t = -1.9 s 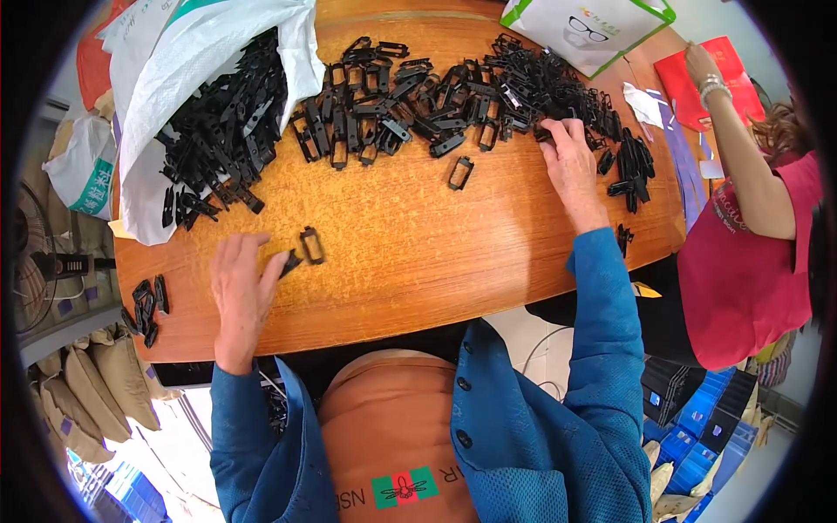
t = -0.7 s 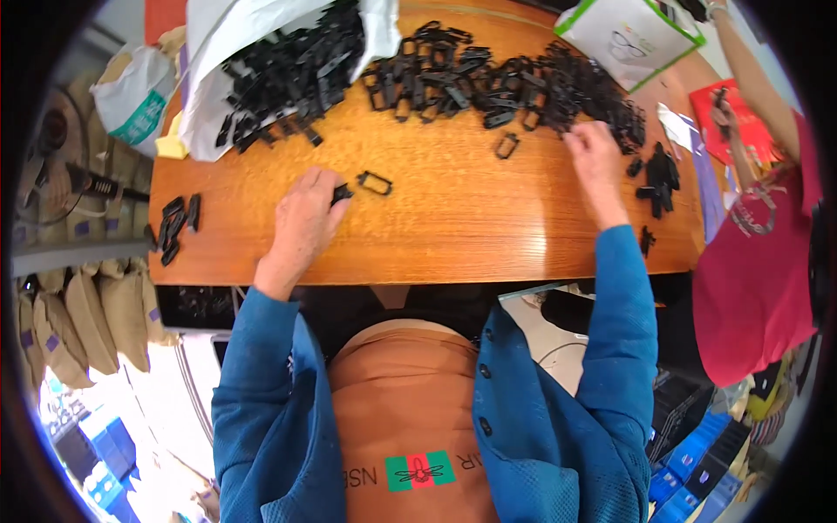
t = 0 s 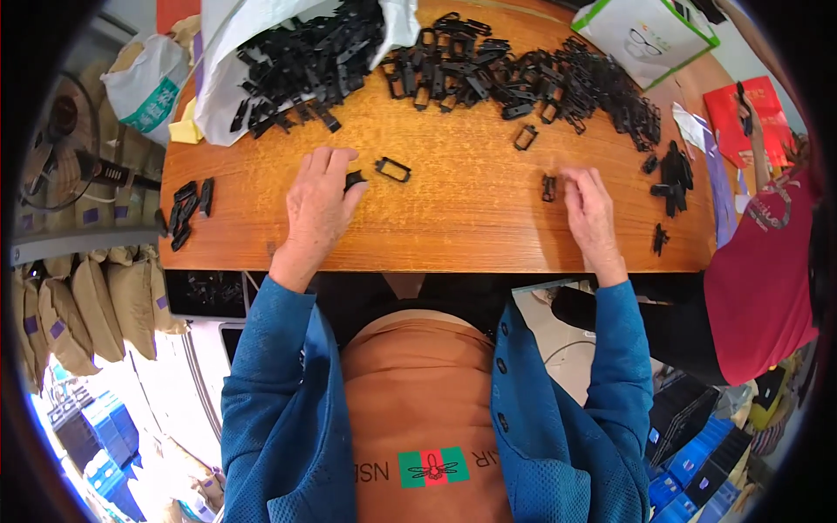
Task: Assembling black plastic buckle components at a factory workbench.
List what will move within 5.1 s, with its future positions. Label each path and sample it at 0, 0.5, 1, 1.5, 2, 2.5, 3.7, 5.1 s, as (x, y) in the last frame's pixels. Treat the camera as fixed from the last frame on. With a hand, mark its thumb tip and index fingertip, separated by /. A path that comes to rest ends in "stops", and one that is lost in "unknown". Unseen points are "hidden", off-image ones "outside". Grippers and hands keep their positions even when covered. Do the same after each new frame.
black plastic buckle frame: (392, 169) (398, 172) (446, 211) (457, 212) (462, 204) (435, 204) (473, 201) (435, 148)
black plastic buckle frame: (526, 137) (526, 137) (526, 137) (526, 137) (526, 137) (526, 137) (526, 137) (470, 160)
small black plastic clip insert: (549, 188) (535, 180) (453, 211) hidden hidden hidden hidden hidden
black plastic buckle cover: (327, 118) (327, 118) (327, 118) (327, 118) (355, 128) (426, 195) (477, 194) hidden
left hand: (359, 182)/(353, 159) (386, 185)/(395, 165) (448, 223)/(455, 187) (430, 206)/(430, 180) (349, 139)/(347, 126) (417, 179)/(426, 165) (494, 211)/(492, 170) (482, 187)/(482, 149)
right hand: (571, 191)/(568, 177) (544, 193)/(545, 186) (470, 218)/(468, 211) (472, 224)/(468, 208) (472, 210)/(468, 192) (448, 211)/(445, 193) (497, 204)/(497, 195) (497, 177)/(502, 172)

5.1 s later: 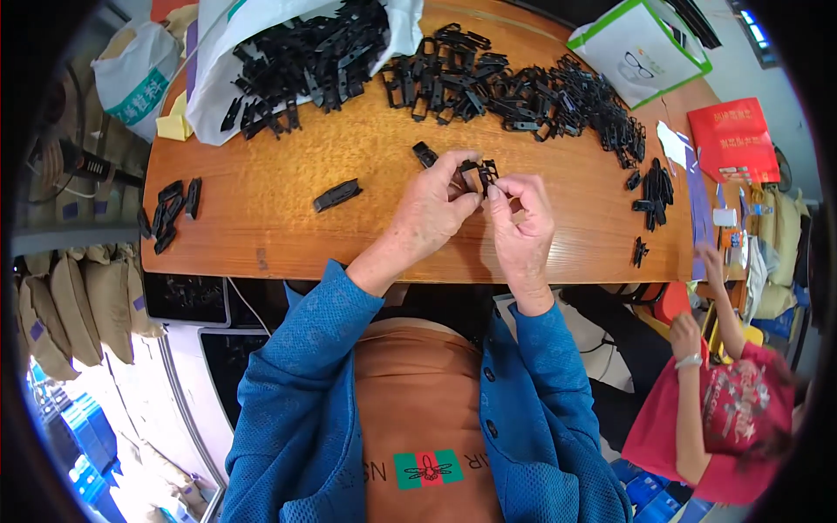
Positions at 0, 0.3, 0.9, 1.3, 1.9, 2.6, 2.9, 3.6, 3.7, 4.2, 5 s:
black plastic buckle frame: (467, 174) (467, 182) (468, 180) (469, 183) (437, 212) (435, 239) (443, 235) hidden hidden hidden hidden
black plastic buckle cover: hidden hidden hidden hidden (403, 194) (429, 234) (437, 231) hidden hidden hidden hidden
black plastic buckle frame: hidden hidden hidden hidden hidden hidden hidden hidden hidden (531, 166) (505, 182)
left hand: (475, 200)/(476, 162) (474, 199)/(472, 165) (469, 189)/(463, 179) (302, 105)/(310, 93) (398, 187)/(405, 182) (409, 242)/(433, 225) (454, 250)/(452, 204) (428, 178)/(411, 176) (406, 179)/(395, 170) (377, 182)/(381, 165) (457, 107)/(463, 101)
right hand: (492, 191)/(497, 186) (487, 198)/(491, 194) (477, 199)/(478, 179) (479, 198)/(478, 177) (457, 207)/(442, 197) (447, 245)/(442, 234) (461, 247)/(457, 232) (558, 150)/(557, 137) (563, 144)/(561, 134) (532, 189)/(531, 179) (565, 144)/(571, 139)

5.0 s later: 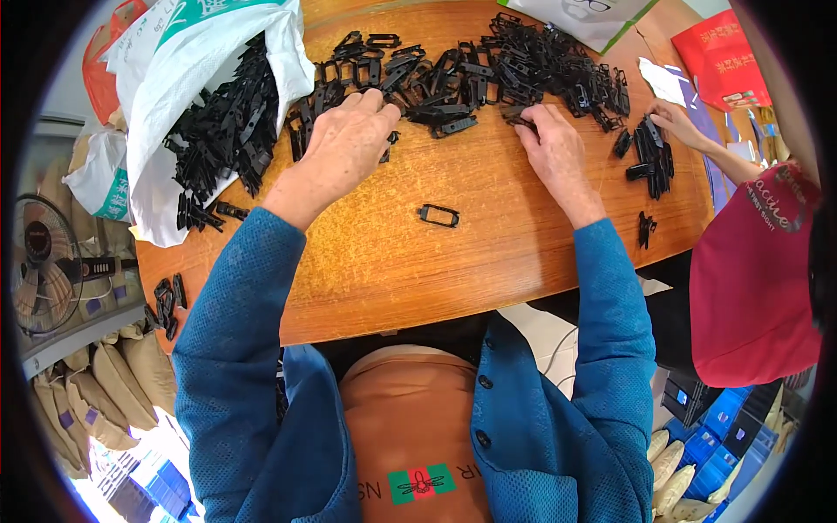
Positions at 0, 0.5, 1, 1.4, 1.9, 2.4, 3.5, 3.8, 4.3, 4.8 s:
small black plastic clip insert: (515, 116) (517, 150) (449, 233) (449, 233) (456, 234) (457, 220) (409, 207) (393, 204) (385, 239) (373, 256)
black plastic buckle piece: hidden (363, 133) (351, 169) (358, 185) (354, 175) (347, 184) hidden hidden hidden hidden
black plastic buckle frame: hidden hidden hidden hidden hidden hidden (378, 235) (355, 229) (382, 256) (378, 265)
left hand: (376, 131)/(380, 122) (369, 134)/(354, 108) (358, 187)/(345, 155) (350, 194)/(344, 167) (371, 184)/(355, 171) (341, 163)/(331, 148) (361, 236)/(360, 208) (355, 231)/(350, 207) (376, 259)/(367, 233) (375, 272)/(356, 244)
right hand: (524, 124)/(529, 115) (506, 157)/(511, 153) (452, 235)/(454, 229) (456, 240)/(454, 225) (458, 237)/(456, 230) (465, 229)/(462, 220) (392, 262)/(390, 233) (411, 219)/(409, 200) (404, 252)/(401, 230) (397, 272)/(384, 259)

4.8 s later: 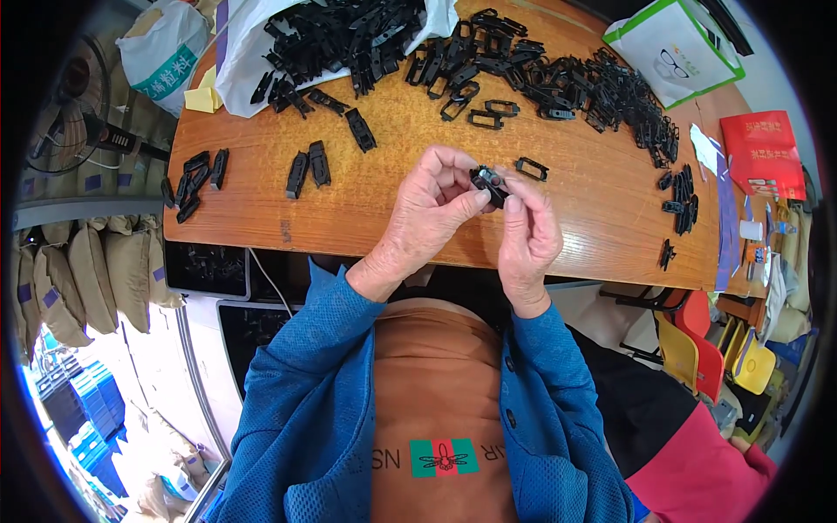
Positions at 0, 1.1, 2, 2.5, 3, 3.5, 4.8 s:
black plastic buckle frame: (490, 187) (459, 198) (462, 196) (463, 218) (456, 228) (458, 220) (408, 162)
black plastic buckle cover: hidden hidden hidden (437, 201) (446, 221) (455, 218) hidden
left hand: (484, 193)/(472, 164) (468, 197)/(462, 184) (320, 102)/(333, 89) (435, 185)/(451, 187) (445, 199)/(450, 210) (472, 226)/(468, 195) (514, 174)/(519, 165)
right hand: (506, 199)/(503, 182) (476, 212)/(473, 192) (471, 204)/(469, 184) (473, 222)/(472, 205) (470, 234)/(469, 218) (481, 226)/(477, 215) (598, 133)/(591, 114)

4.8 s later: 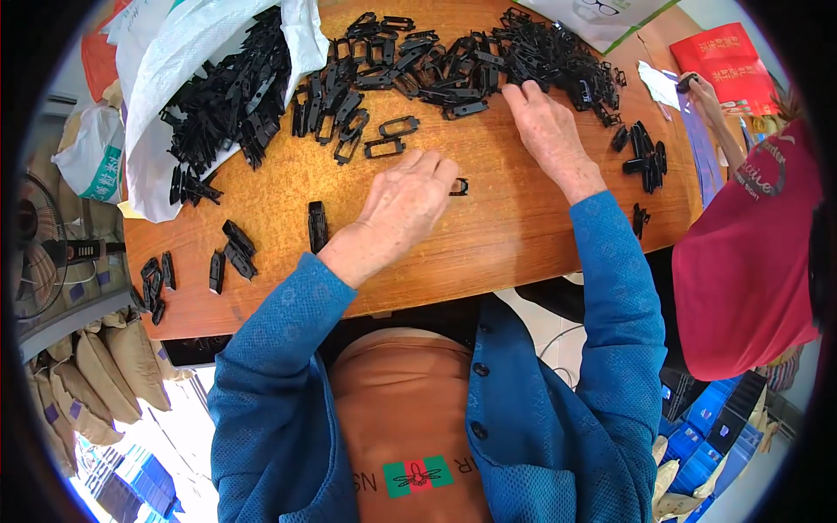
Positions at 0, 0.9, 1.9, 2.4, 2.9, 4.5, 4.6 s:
black plastic buckle frame: (456, 187) (413, 237) (378, 236) (376, 272) (396, 266) (435, 198) (435, 198)
black plastic buckle cover: hidden hidden (291, 212) (362, 278) (388, 271) hidden hidden
black plastic buckle frame: (385, 148) (385, 148) (385, 148) (385, 148) (385, 148) (383, 202) (379, 206)
left hand: (435, 193)/(437, 183) (421, 253)/(416, 225) (286, 201)/(301, 186) (357, 249)/(369, 256) (407, 276)/(398, 240) (392, 206)/(381, 191) (391, 208)/(380, 192)
right hand: (528, 111)/(513, 91) (440, 252)/(429, 244) (387, 245)/(377, 226) (388, 278)/(379, 266) (417, 276)/(407, 264) (527, 138)/(527, 126) (531, 139)/(532, 124)

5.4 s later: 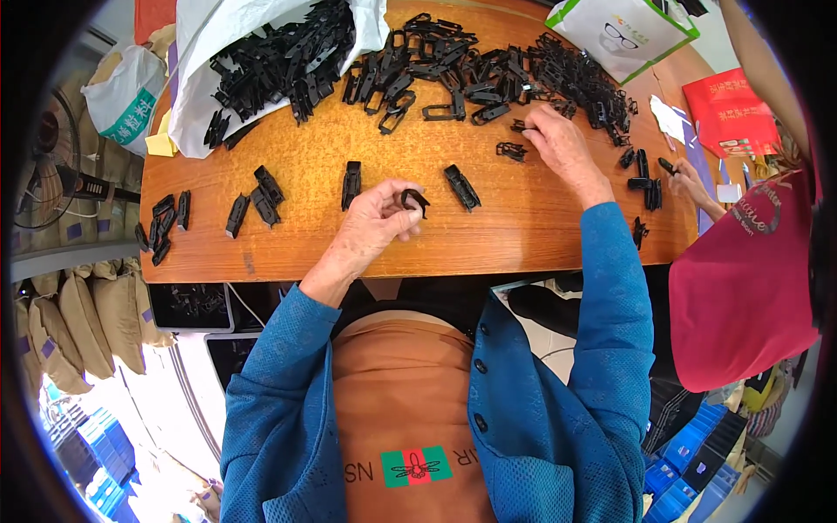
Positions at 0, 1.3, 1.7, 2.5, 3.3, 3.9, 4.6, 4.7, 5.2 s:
black plastic buckle frame: (415, 201) (413, 199) (409, 188) (415, 193) (410, 220) (425, 241) (449, 199) stops
small black plastic clip insert: (522, 127) (424, 204) hidden hidden hidden hidden hidden hidden hidden
black plastic buckle cover: hidden hidden hidden (297, 110) (405, 212) (419, 240) hidden hidden hidden
left hand: (421, 216)/(422, 191) (422, 219)/(418, 194) (423, 207)/(419, 190) (310, 120)/(297, 109) (390, 198)/(405, 188) (438, 248)/(428, 201) (465, 180)/(462, 157) (480, 169)/(480, 147) (500, 154)/(493, 143)
right hand: (531, 131)/(530, 123) (435, 211)/(433, 199) (433, 209)/(422, 185) (429, 203)/(428, 191) (422, 223)/(423, 212) (447, 240)/(443, 226) (519, 165)/(522, 156) (516, 165)/(520, 161) (515, 171)/(512, 173)

